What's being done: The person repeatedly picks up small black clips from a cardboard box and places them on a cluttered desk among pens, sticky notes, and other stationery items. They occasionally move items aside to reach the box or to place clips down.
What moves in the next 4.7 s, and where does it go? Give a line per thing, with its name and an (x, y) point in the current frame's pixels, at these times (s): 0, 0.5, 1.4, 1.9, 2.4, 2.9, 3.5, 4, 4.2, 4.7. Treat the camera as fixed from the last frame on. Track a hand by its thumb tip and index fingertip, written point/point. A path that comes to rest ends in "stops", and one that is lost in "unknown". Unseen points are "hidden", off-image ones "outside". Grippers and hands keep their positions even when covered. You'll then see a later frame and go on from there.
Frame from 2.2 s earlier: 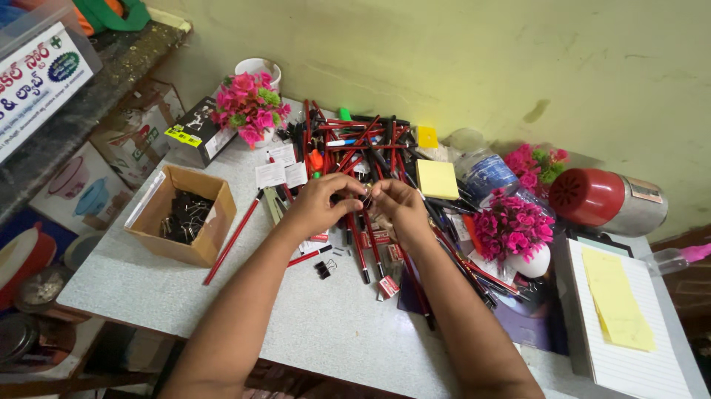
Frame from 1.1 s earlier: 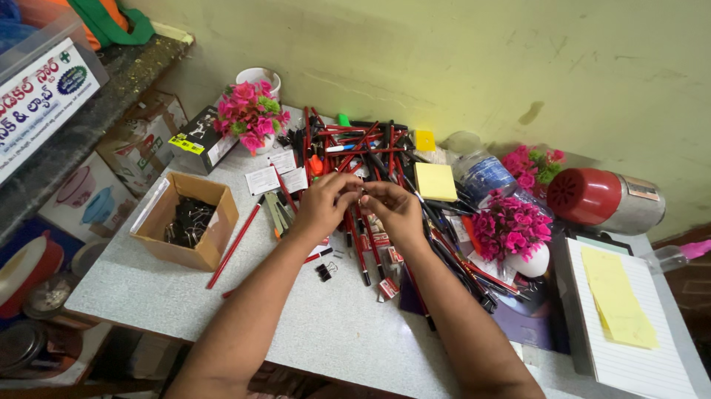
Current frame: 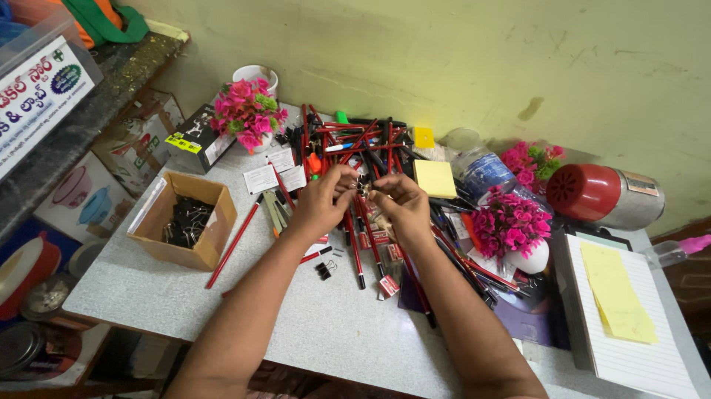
small black binder clip: (364, 192) (367, 192) (376, 188) (369, 189) (377, 158) hidden hidden hidden hidden hidden
small black binder clip: (323, 270) (323, 270) (323, 270) (323, 270) (323, 270) (323, 270) (328, 270) (373, 188) (376, 187) (369, 183)
left hand: (354, 191)/(353, 175) (348, 184)/(353, 170) (334, 184)/(334, 169) (361, 189)/(363, 181) (342, 181)/(343, 169) (331, 175)/(329, 165) (311, 176)/(323, 170) (351, 187)/(360, 175) (359, 188)/(365, 176) (348, 181)/(351, 162)
right hand: (373, 196)/(377, 185) (375, 199)/(377, 187) (380, 190)/(381, 178) (373, 193)/(373, 185) (379, 170)/(377, 153) (239, 190)/(224, 176) (336, 278)/(328, 259) (376, 202)/(372, 178) (380, 199)/(379, 177) (374, 196)/(378, 175)

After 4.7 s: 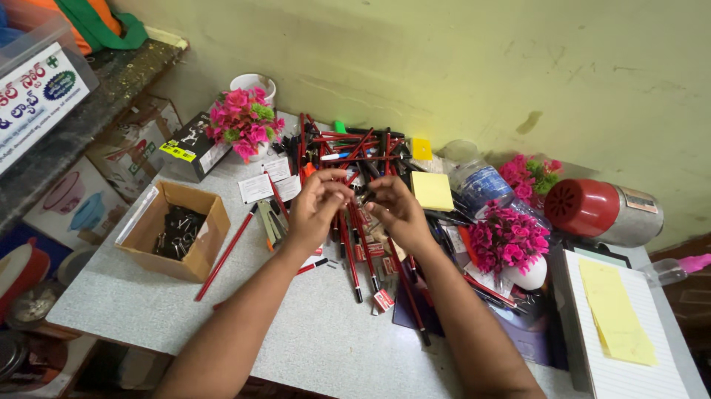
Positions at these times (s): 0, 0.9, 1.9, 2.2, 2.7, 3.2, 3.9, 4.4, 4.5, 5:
small black binder clip: (362, 196) (335, 281) (364, 207) (357, 207) (356, 205) (354, 188) hidden hidden hidden hidden
left hand: (342, 194)/(345, 174) (353, 204)/(358, 199) (359, 212)/(364, 194) (356, 209)/(355, 177) (351, 208)/(342, 187) (348, 191)/(334, 168) (330, 176)/(334, 164) (330, 187)/(324, 183) (340, 211)/(334, 194) (307, 203)/(315, 183)
right hand: (368, 209)/(372, 188) (367, 227)/(363, 198) (368, 211)/(368, 200) (356, 219)/(360, 197) (367, 208)/(367, 198) (366, 191)/(364, 190) (209, 186)/(202, 173) (412, 212)/(409, 208) (427, 219)/(424, 213) (405, 227)/(401, 221)

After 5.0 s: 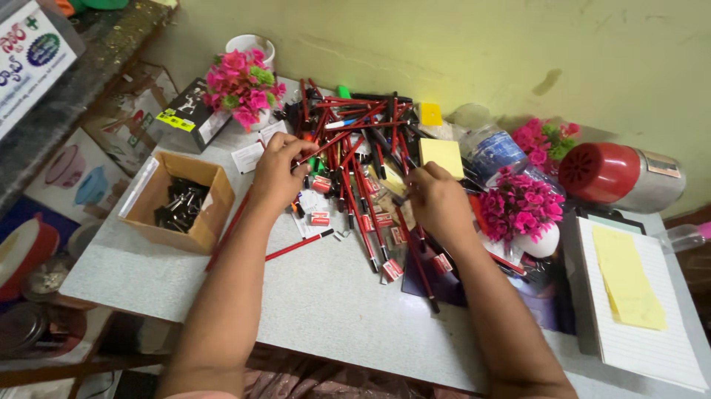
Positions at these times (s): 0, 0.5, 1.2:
left hand: (307, 169)/(315, 147) (290, 157)/(300, 140) (304, 161)/(322, 153)
right hand: (409, 192)/(405, 186) (311, 194)/(299, 174) (332, 171)/(329, 173)

